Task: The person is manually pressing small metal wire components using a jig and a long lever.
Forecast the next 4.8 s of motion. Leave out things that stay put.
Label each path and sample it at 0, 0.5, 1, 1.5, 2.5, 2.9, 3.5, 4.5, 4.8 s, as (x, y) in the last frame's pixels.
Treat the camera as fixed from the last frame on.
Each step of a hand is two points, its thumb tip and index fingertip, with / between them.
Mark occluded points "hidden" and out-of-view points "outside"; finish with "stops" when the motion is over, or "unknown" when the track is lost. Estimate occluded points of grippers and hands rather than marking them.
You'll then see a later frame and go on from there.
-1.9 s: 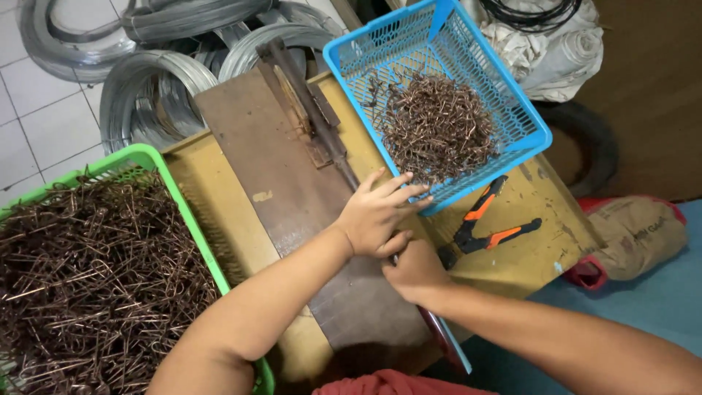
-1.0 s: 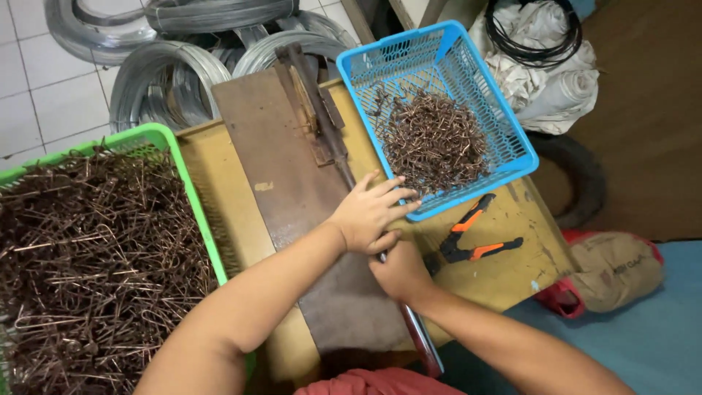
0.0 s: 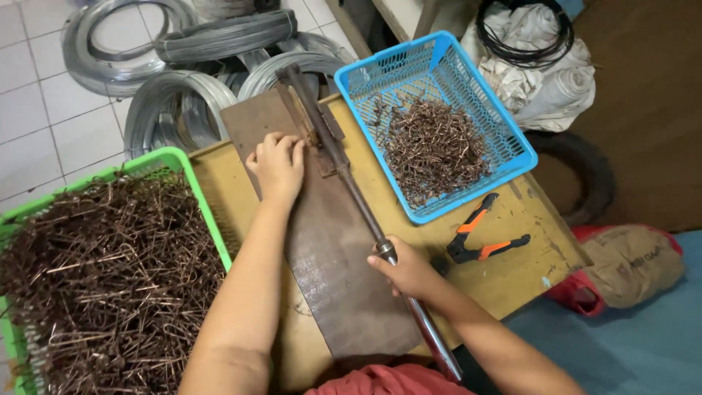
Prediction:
long metal press lever: (386, 249) (392, 229) (392, 242) (387, 249) (384, 252) (385, 250) (383, 247) (379, 250) (377, 250)
bent copper wire piece: (311, 138) (313, 143) (339, 194) (339, 161) hidden hidden hidden hidden hidden
left hand: (301, 144)/(297, 143) (302, 145)/(304, 147) (327, 191)/(331, 192) (331, 163)/(338, 167) (352, 216)/(349, 192) (224, 228)/(193, 201) (176, 225)/(164, 218) (192, 259)/(178, 204) (184, 241)/(170, 223)
right hand: (371, 258)/(377, 251) (383, 238)/(383, 235) (381, 254)/(383, 241) (376, 259)/(376, 249) (370, 250)/(372, 209) (369, 250)/(365, 212) (371, 253)/(366, 215) stops

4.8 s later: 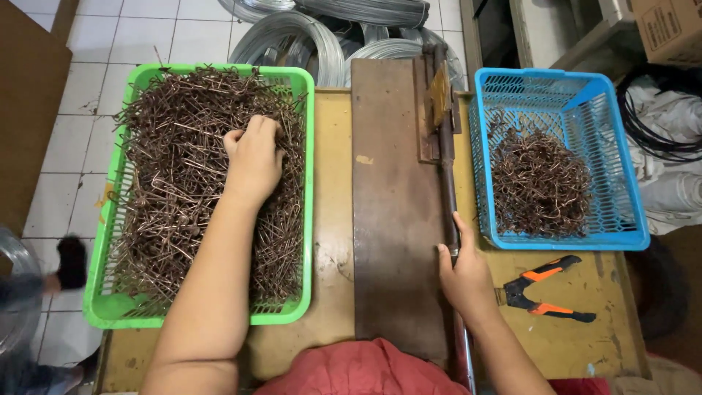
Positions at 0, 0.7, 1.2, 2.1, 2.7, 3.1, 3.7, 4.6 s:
long metal press lever: (453, 248) (454, 251) (454, 249) (454, 249) (455, 247) (455, 253) (490, 224) (488, 236)
bent copper wire piece: hidden hidden hidden hidden (355, 161) (377, 175) (418, 116) (430, 120)
left hand: (280, 156)/(279, 133) (291, 140)/(282, 134) (299, 138)/(308, 131) (259, 135)/(257, 133) (335, 160)/(340, 155) (367, 180)/(365, 161) (396, 119)/(392, 113) (414, 122)/(410, 115)
right hand: (441, 250)/(453, 212) (441, 252)/(453, 214) (442, 250)/(452, 213) (442, 251)/(453, 213) (442, 248)/(454, 211) (443, 249)/(454, 209) (479, 231)/(482, 185) (471, 240)/(482, 197)

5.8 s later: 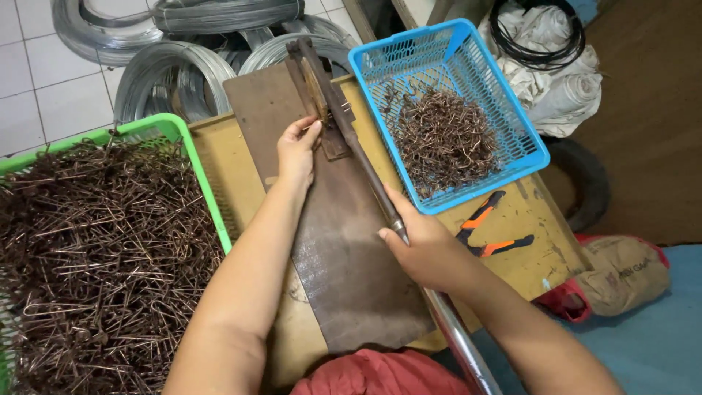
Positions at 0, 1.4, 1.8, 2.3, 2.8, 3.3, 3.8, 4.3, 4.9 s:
long metal press lever: (398, 226) (393, 235) (396, 239) (398, 241) (393, 243) (395, 248) (394, 249) (390, 238) (393, 237)
left hand: (320, 122)/(313, 116) (357, 134)/(358, 120) (431, 222)/(443, 192) (427, 232)/(445, 196) (425, 230)/(440, 204) (426, 233)/(443, 201) (426, 234)/(441, 202) (412, 203)/(409, 174) (317, 125)/(318, 119)
right hand: (384, 233)/(384, 186) (380, 242)/(390, 199) (373, 237)/(390, 238) (378, 235)/(386, 236) (375, 237)/(385, 238) (379, 241)/(386, 237) (381, 243)/(383, 237) (377, 241)/(386, 233) (381, 241)/(382, 201)

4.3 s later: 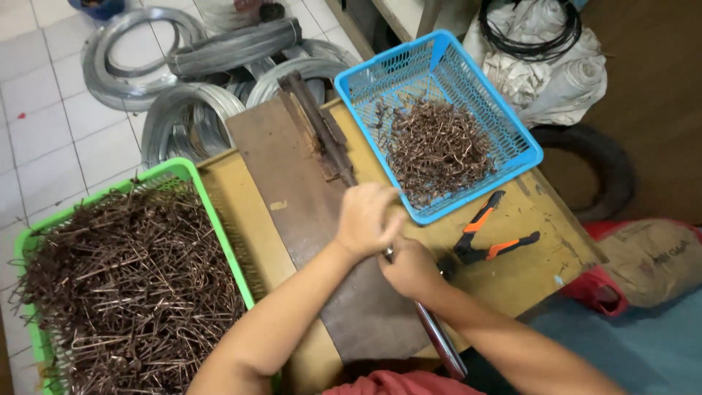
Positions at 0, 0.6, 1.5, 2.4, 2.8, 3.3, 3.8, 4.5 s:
long metal press lever: (389, 252) (388, 251) (394, 229) (393, 231) (392, 250) stops
bent copper wire piece: (320, 144) (319, 145) (320, 154) (338, 185) (323, 162) (336, 158) (443, 133) hidden
left hand: (404, 218)/(399, 190) (311, 152)/(312, 146) (311, 155)/(315, 152) (332, 185)/(338, 180) (315, 165)/(318, 157) (323, 163)/(324, 152) (437, 139)/(440, 130) (283, 226)/(282, 213)
right hand: (377, 256)/(386, 247) (377, 257)/(375, 218) (381, 236)/(376, 198) (383, 239)/(376, 201) (381, 257)/(377, 221) (380, 257)/(377, 217) (379, 255)/(382, 223) (381, 253)/(379, 217)

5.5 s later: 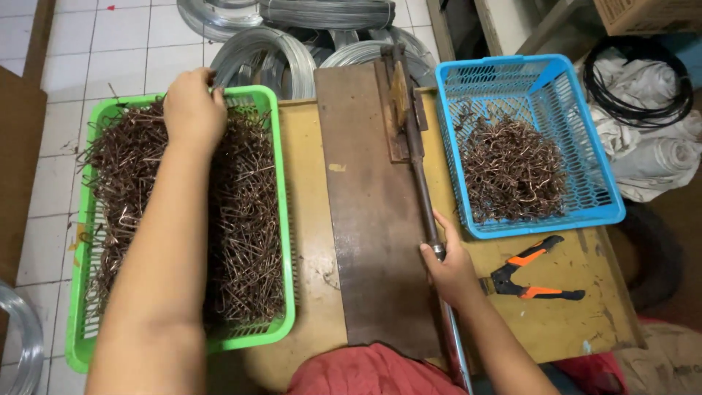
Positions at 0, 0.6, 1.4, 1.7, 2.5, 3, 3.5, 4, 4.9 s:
long metal press lever: (437, 249) (439, 250) (439, 251) (438, 251) (440, 248) (442, 252) (466, 236) (460, 238) (455, 245)
bent copper wire piece: hidden hidden (391, 190) (414, 146) (387, 133) (389, 135) (378, 126) (402, 131) (404, 121)
left hand: (217, 91)/(212, 72) (239, 141)/(249, 126) (394, 174)/(389, 172) (406, 141)/(398, 126) (373, 125)/(367, 124) (368, 128)/(364, 128) (359, 124)/(355, 124) (390, 130)/(384, 129) (389, 118)/(382, 119)
right hand: (425, 246)/(433, 212) (424, 251)/(433, 213) (426, 247)/(433, 212) (425, 247)/(435, 212) (423, 247)/(434, 209) (427, 251)/(435, 214) (454, 237)/(456, 192) (449, 239)/(453, 195) (441, 247)/(448, 202)

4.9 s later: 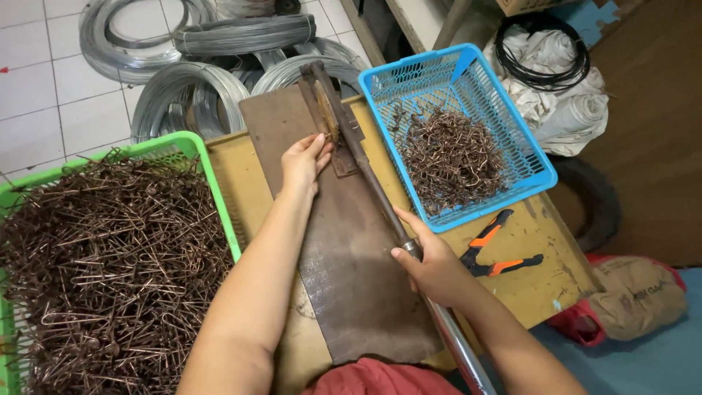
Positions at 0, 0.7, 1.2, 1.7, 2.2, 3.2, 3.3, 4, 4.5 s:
long metal press lever: (409, 248) (408, 250) (408, 250) (404, 250) (402, 251) (398, 251) (397, 250) (393, 250) (392, 256)
bent copper wire piece: (338, 134) (342, 134) (343, 135) (344, 135) (344, 133) (351, 121) stops
left hand: (322, 134)/(317, 136) (324, 134)/(320, 135) (324, 135)/(323, 133) (325, 136)/(322, 134) (324, 136)/(322, 136) (339, 138)/(333, 123) (408, 193)/(415, 157) (417, 260)/(439, 214) (418, 261)/(440, 213)
right hand: (397, 253)/(394, 208) (394, 256)/(388, 211) (396, 259)/(391, 213) (395, 259)/(387, 215) (390, 259)/(385, 215) (381, 255)/(394, 241) (381, 255)/(394, 252) (385, 255)/(387, 248) (381, 259)/(386, 251)

